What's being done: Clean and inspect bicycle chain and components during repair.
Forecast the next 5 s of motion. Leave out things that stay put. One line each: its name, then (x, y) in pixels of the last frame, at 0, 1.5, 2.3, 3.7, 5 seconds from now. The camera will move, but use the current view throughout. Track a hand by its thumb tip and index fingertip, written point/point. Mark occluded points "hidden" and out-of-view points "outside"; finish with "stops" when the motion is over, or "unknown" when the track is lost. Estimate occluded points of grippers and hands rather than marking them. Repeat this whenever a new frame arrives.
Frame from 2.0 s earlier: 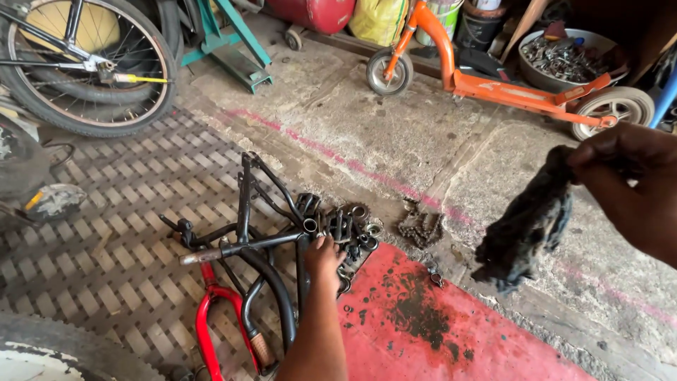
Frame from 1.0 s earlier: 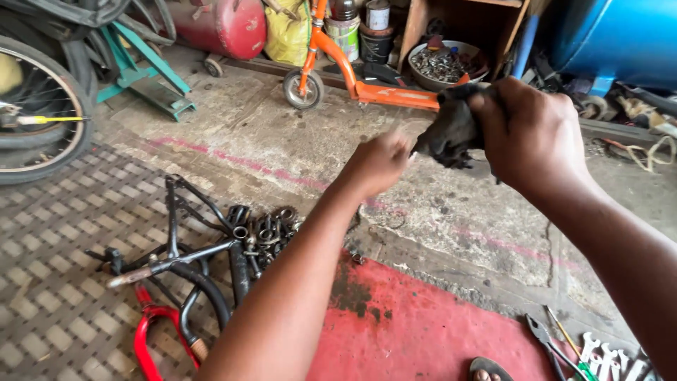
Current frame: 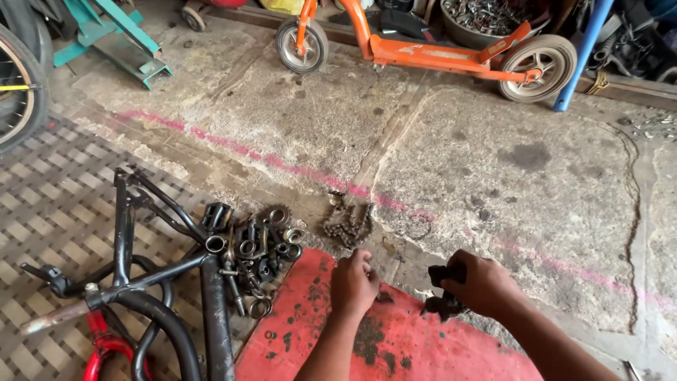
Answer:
small greasy black rag: (445, 291) (442, 255) stops
coiled bicycle chain: (348, 221) (346, 216) (355, 222) (381, 248) (377, 239)
left hand: (373, 275)/(368, 259) (343, 249)/(343, 242) (357, 242)/(347, 203) (364, 242)/(352, 235) (345, 241)/(337, 238)
right hand: (444, 283)/(454, 269) (472, 269)/(489, 244) (440, 256)/(450, 236) (400, 260)/(410, 245) (370, 250)/(376, 219)

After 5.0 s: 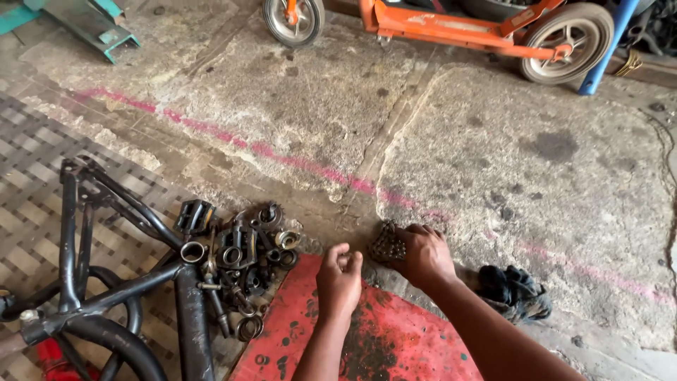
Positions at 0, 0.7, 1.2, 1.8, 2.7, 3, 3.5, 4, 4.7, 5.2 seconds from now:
coiled bicycle chain: (388, 243) (402, 203) (369, 218) hidden hidden hidden hidden hidden hidden hidden
left hand: (357, 254)/(347, 248) (390, 275)/(391, 273) (300, 213)/(343, 211) outside outside unknown
right hand: (387, 264)/(394, 227) (401, 226)/(413, 201) (378, 236)/(367, 202) unknown

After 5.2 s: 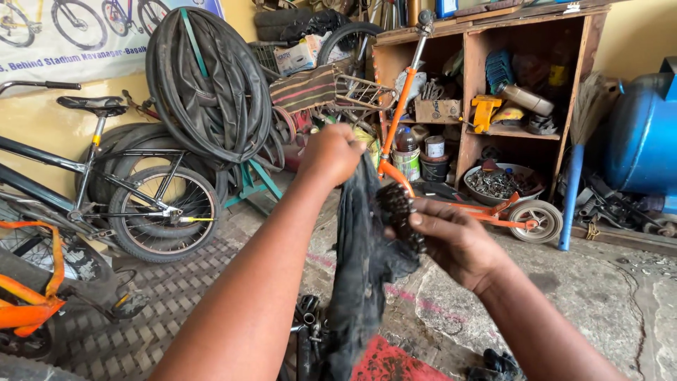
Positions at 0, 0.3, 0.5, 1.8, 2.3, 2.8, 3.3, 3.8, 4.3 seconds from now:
coiled bicycle chain: (399, 216) hidden hidden (454, 258) (356, 240) (354, 228) (361, 245) (350, 233) hidden
long dark grey cloth: (360, 265) (404, 256) (408, 255) (298, 241) (388, 286) (372, 275) (386, 296) (384, 285) (347, 239)
left hand: (367, 144)/(355, 145) (368, 160)/(369, 179) (373, 275)/(380, 285) (252, 209)/(294, 203) (311, 235)/(354, 214) (299, 236)/(337, 208) (306, 239)/(345, 221) (295, 235)/(333, 203) (341, 234)/(378, 219)
right hand: (415, 219)/(402, 206) (407, 227)/(401, 212) (405, 238)/(399, 218) (463, 258)/(465, 250) (368, 268)/(367, 236) (411, 267)/(399, 280) (400, 219)/(389, 214) (440, 244)/(427, 250) (362, 261)/(357, 231)

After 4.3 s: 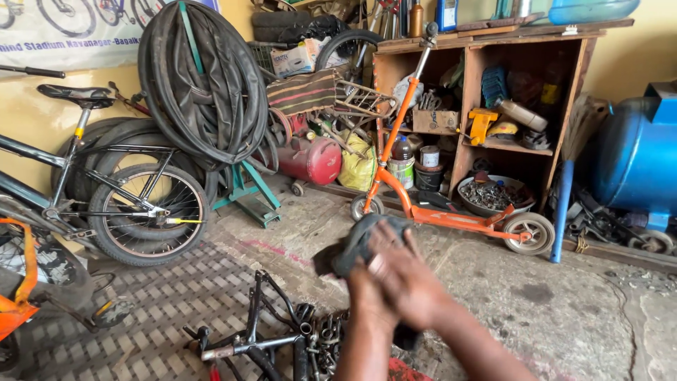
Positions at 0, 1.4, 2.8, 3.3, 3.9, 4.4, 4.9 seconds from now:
coiled bicycle chain: hidden hidden hidden (381, 270) (397, 282) (411, 293) (407, 285)
long dark grey cloth: (365, 241) (373, 257) (411, 282) (410, 282) (413, 302) (420, 296) (385, 257)
left hand: (352, 236)/(388, 223) (378, 243)/(398, 225) (360, 247)/(376, 246) (359, 244)/(388, 238) (380, 246)/(404, 238) (391, 254)/(411, 250) (390, 246)/(413, 238)
right hand: (374, 264)/(368, 234) (382, 242)/(379, 206) (370, 268)/(371, 241) (403, 243)/(406, 243) (390, 240)/(394, 208) (414, 217)/(431, 192) (397, 246)/(396, 213)

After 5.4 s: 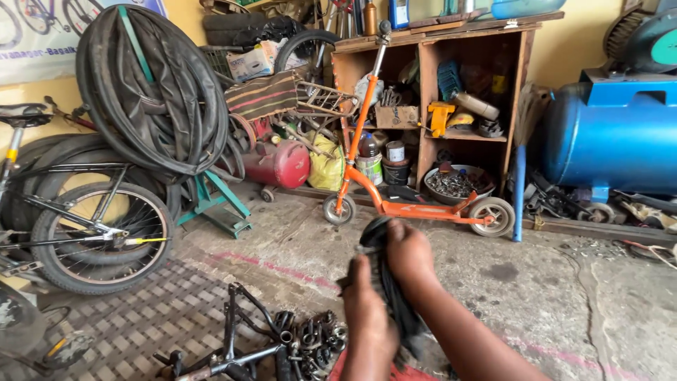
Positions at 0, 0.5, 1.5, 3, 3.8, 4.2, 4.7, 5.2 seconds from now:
coiled bicycle chain: (369, 276) (364, 268) (347, 269) (301, 265) (330, 267) (337, 266) (334, 259) (328, 221)
long dark grey cloth: (389, 284) (391, 278) (373, 278) (371, 270) (448, 322) (375, 357) (387, 343) (288, 361)
left hand: (357, 254)/(377, 245) (331, 240)/(351, 232) (322, 248)/(353, 227) (258, 253)/(300, 229) (285, 250)/(322, 236) (290, 241)/(328, 228) (313, 236)/(342, 230) (300, 297)/(303, 285)
right hand: (395, 220)/(396, 227) (377, 249)/(381, 235) (369, 239)/(363, 232) (437, 194)/(424, 168) (390, 265)/(396, 262) (337, 314)/(347, 221) (339, 273)/(347, 235) (335, 216)/(335, 207)

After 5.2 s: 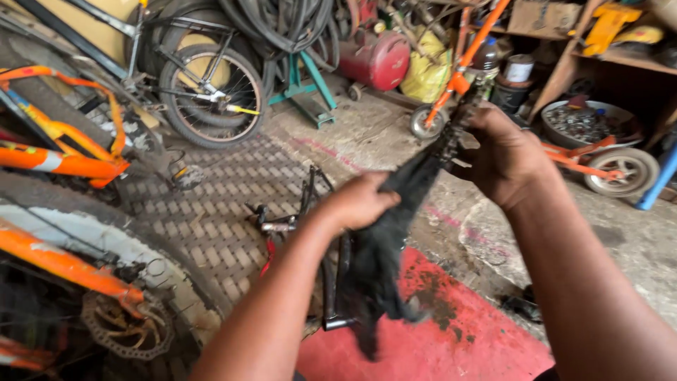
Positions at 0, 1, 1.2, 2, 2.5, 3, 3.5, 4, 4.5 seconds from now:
coiled bicycle chain: (457, 125) (315, 256) (313, 258) hidden hidden hidden hidden hidden hidden
long dark grey cloth: (383, 249) (247, 220) (243, 224) (396, 178) (470, 235) (427, 325) (410, 334) (332, 372) (332, 372)
left hand: (397, 200)/(401, 190) (239, 170)/(251, 166) (250, 178)/(258, 175) (406, 139)/(401, 134) (471, 205)/(483, 199) (442, 237)/(435, 215) (443, 254)/(439, 217) (398, 189)/(381, 170) (235, 175)/(215, 171)
right hand: (469, 119)/(469, 110) (316, 267)/(318, 250) (314, 270)/(312, 251) (415, 155)/(401, 157) (494, 227)/(484, 202) (465, 316)/(474, 297) (431, 367)/(425, 357) (410, 274)/(410, 257) (260, 217)/(261, 189)

